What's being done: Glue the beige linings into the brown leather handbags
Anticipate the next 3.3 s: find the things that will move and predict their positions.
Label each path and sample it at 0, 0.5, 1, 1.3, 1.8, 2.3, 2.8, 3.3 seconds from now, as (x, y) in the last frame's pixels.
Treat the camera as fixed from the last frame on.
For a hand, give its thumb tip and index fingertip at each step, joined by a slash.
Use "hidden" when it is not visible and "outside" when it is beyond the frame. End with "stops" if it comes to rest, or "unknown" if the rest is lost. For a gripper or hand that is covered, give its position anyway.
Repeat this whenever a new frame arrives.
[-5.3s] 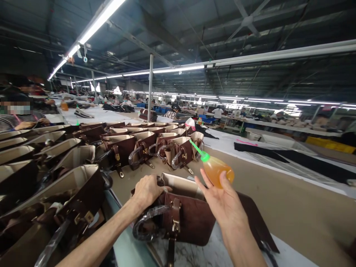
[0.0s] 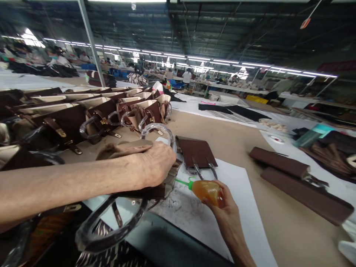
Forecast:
amber glue bottle with green nozzle: (207, 192) (203, 186) (203, 192) (202, 197) (201, 204) (198, 220) (195, 233) (197, 231)
brown leather handbag with beige lining: hidden (143, 190) (141, 197) (140, 200) (139, 203) stops
right hand: (205, 195)/(213, 182) (200, 190)/(206, 176) (204, 195)/(207, 182) (203, 200)/(207, 186) (203, 206)/(205, 192) (201, 225)/(203, 204) (198, 240)/(200, 213) (199, 232)/(199, 216)

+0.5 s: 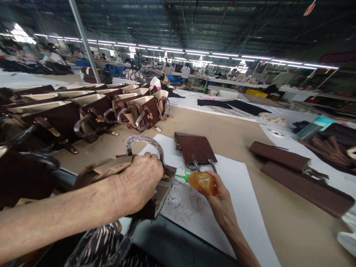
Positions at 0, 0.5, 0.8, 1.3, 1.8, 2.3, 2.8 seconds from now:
amber glue bottle with green nozzle: (202, 183) (202, 189) (201, 194) (200, 201) (198, 218) (195, 231) (196, 229)
brown leather handbag with beige lining: (139, 189) (138, 196) (137, 199) (136, 203) stops
left hand: (148, 184)/(152, 176) (137, 196)/(147, 182) (134, 201)/(145, 186) (132, 204)/(143, 187) (133, 203)/(144, 191) (134, 200)/(142, 191) (135, 200)/(143, 191)
right hand: (199, 187)/(205, 173) (203, 192)/(207, 179) (203, 197)/(206, 183) (202, 203)/(204, 188) (200, 223)/(202, 201) (197, 240)/(199, 210) (199, 231)/(198, 213)

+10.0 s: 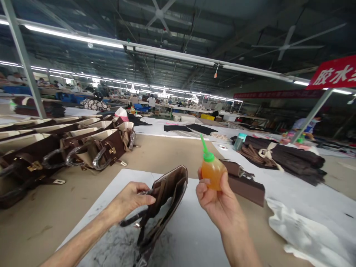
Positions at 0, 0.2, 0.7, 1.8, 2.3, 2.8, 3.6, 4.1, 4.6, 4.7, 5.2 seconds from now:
amber glue bottle with green nozzle: (212, 172) (200, 162) (177, 156) (176, 165) (173, 169) (170, 168) (203, 184) (199, 189) (193, 187) stops
brown leather handbag with beige lining: (163, 208) (159, 199) (153, 196) (141, 206) (147, 208) (139, 209) (122, 212) (118, 228) stops
left hand: (157, 196)/(151, 200) (148, 189)/(142, 194) (135, 180)/(133, 177) (118, 202)/(103, 224) (155, 189)/(143, 189) unknown
right hand: (223, 169)/(209, 165) (207, 160)/(196, 157) (182, 154)/(179, 156) (180, 163)/(177, 160) (176, 166)/(176, 164) (174, 166)/(175, 164) (202, 184)/(203, 176) (197, 195)/(205, 177) (194, 192)/(199, 177) stops

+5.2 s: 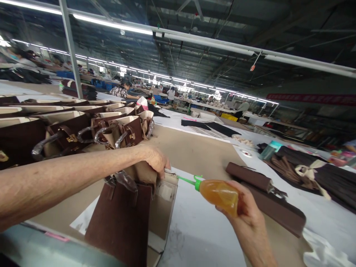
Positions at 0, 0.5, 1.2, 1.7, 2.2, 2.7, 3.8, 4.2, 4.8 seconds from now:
amber glue bottle with green nozzle: (219, 195) (218, 203) (211, 235) (205, 252) (208, 247) (198, 216) (189, 217) (188, 225) (185, 238)
brown leather handbag with beige lining: (132, 214) (135, 216) (136, 218) (137, 218) (140, 225) (134, 208) (124, 231) (122, 235) (121, 237)
left hand: (163, 180)/(164, 179) (164, 182)/(165, 180) (166, 183)/(166, 182) (165, 187)/(167, 185) (157, 196)/(164, 192) (152, 188)/(157, 182) (141, 205)/(150, 199) (140, 206)/(149, 202) (141, 208)/(148, 203)
right hand: (218, 202)/(227, 186) (216, 211)/(224, 191) (212, 244)/(215, 219) (206, 260)/(207, 236) (211, 251)/(210, 231) (200, 219)/(204, 208) (189, 220)/(192, 208) (188, 227)/(191, 215) (187, 242)/(188, 227)

